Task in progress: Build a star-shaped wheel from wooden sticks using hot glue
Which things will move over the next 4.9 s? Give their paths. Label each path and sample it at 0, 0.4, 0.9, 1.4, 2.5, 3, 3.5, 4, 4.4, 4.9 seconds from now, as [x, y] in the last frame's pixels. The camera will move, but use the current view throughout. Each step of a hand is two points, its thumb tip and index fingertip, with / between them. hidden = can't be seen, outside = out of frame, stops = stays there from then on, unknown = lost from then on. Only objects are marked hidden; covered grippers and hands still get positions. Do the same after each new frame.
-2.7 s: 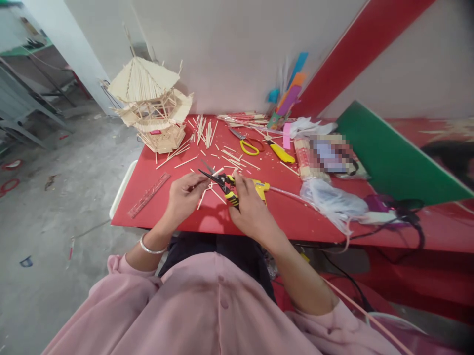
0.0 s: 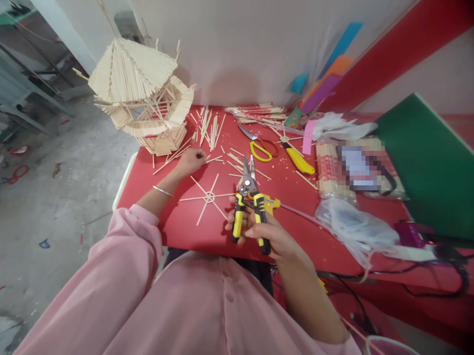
yellow and black cutting pliers: [250, 197] [260, 196] [266, 194] [274, 196] [234, 220] [230, 221] [230, 220] [231, 221] [229, 223] [226, 218]
thin wooden stick: hidden hidden hidden [243, 162] [201, 196] [201, 196] [201, 198] [201, 197] [202, 200] [206, 204]
left hand: [206, 160]/[205, 162] [205, 157]/[206, 156] [217, 157]/[217, 158] [237, 162]/[235, 163] [197, 199]/[201, 197] [198, 199]/[198, 200] [197, 199]/[198, 199] [198, 199]/[197, 200] [202, 199]/[201, 202] [211, 205]/[212, 208]
right hand: [247, 232]/[226, 206] [256, 230]/[238, 205] [262, 226]/[242, 196] [269, 231]/[249, 198] [234, 255]/[226, 239] [232, 254]/[223, 240] [232, 253]/[223, 240] [233, 254]/[224, 242] [235, 254]/[223, 236] [236, 244]/[232, 208]

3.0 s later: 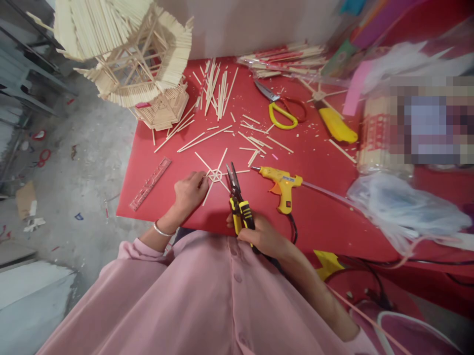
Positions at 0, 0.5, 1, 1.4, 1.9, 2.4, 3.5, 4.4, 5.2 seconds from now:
yellow and black cutting pliers: [238, 201] [239, 200] [239, 201] [237, 203] [233, 199] [233, 201] [234, 203] [239, 207] [249, 193]
thin wooden stick: [207, 175] [207, 176] [207, 176] [207, 179] [209, 184] [209, 188] [210, 194] [209, 182] [216, 133]
left hand: [203, 177]/[204, 178] [202, 177]/[204, 177] [204, 178]/[203, 179] [207, 178]/[206, 181] [215, 186]/[216, 188] [216, 191]/[217, 193] [218, 196]/[221, 201] [215, 184]/[212, 191] [221, 136]/[217, 140]
right hand: [239, 235]/[230, 221] [240, 234]/[230, 221] [240, 235]/[231, 222] [242, 235]/[230, 216] [244, 225]/[240, 188] [243, 225]/[237, 191] [246, 225]/[238, 185] [249, 233]/[232, 203] [251, 228]/[236, 207]

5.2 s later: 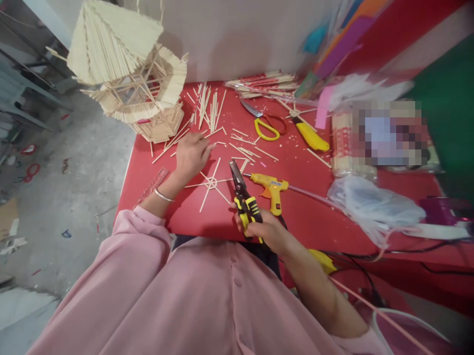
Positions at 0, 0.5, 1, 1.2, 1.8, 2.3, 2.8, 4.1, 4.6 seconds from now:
yellow and black cutting pliers: [244, 197] [235, 203] [263, 183] [270, 146] [277, 148] stops
yellow hot glue gun: [272, 188] [272, 188] [272, 188] [272, 188] [270, 186] [271, 187] [292, 182] [223, 175] [221, 178]
left hand: [216, 147]/[212, 151] [220, 177]/[216, 179] [204, 153]/[197, 157] [209, 164]/[203, 166] [210, 179]/[203, 181] [214, 182]/[203, 184] [211, 175]/[202, 179] [209, 181]/[203, 186] [208, 182]/[204, 186]
right hand: [247, 230]/[232, 212] [244, 232]/[235, 221] [259, 202]/[258, 197] [267, 160]/[278, 154] [268, 205]/[280, 203] [272, 205]/[280, 206] [272, 198]/[279, 195] [237, 185]/[247, 177] [236, 187]/[245, 179]

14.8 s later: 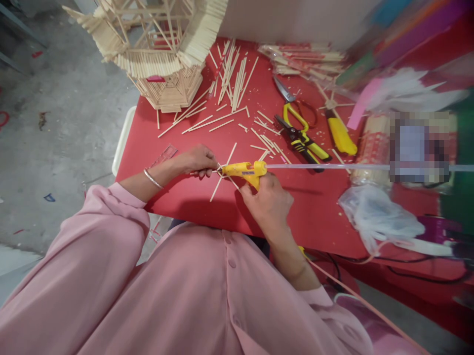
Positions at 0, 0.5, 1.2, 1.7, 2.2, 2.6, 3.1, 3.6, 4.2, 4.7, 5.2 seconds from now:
yellow hot glue gun: [247, 172] [242, 172] [250, 170] [248, 170] [254, 171] [278, 184] [289, 190] stops
right hand: [249, 184]/[257, 178] [245, 183]/[253, 177] [249, 182]/[259, 174] [247, 180]/[257, 174] [251, 181]/[262, 176] [259, 192]/[275, 198] [285, 204]/[292, 204] [277, 199]/[286, 190] [213, 189]/[214, 192] [214, 189]/[215, 192] [217, 186]/[214, 182]

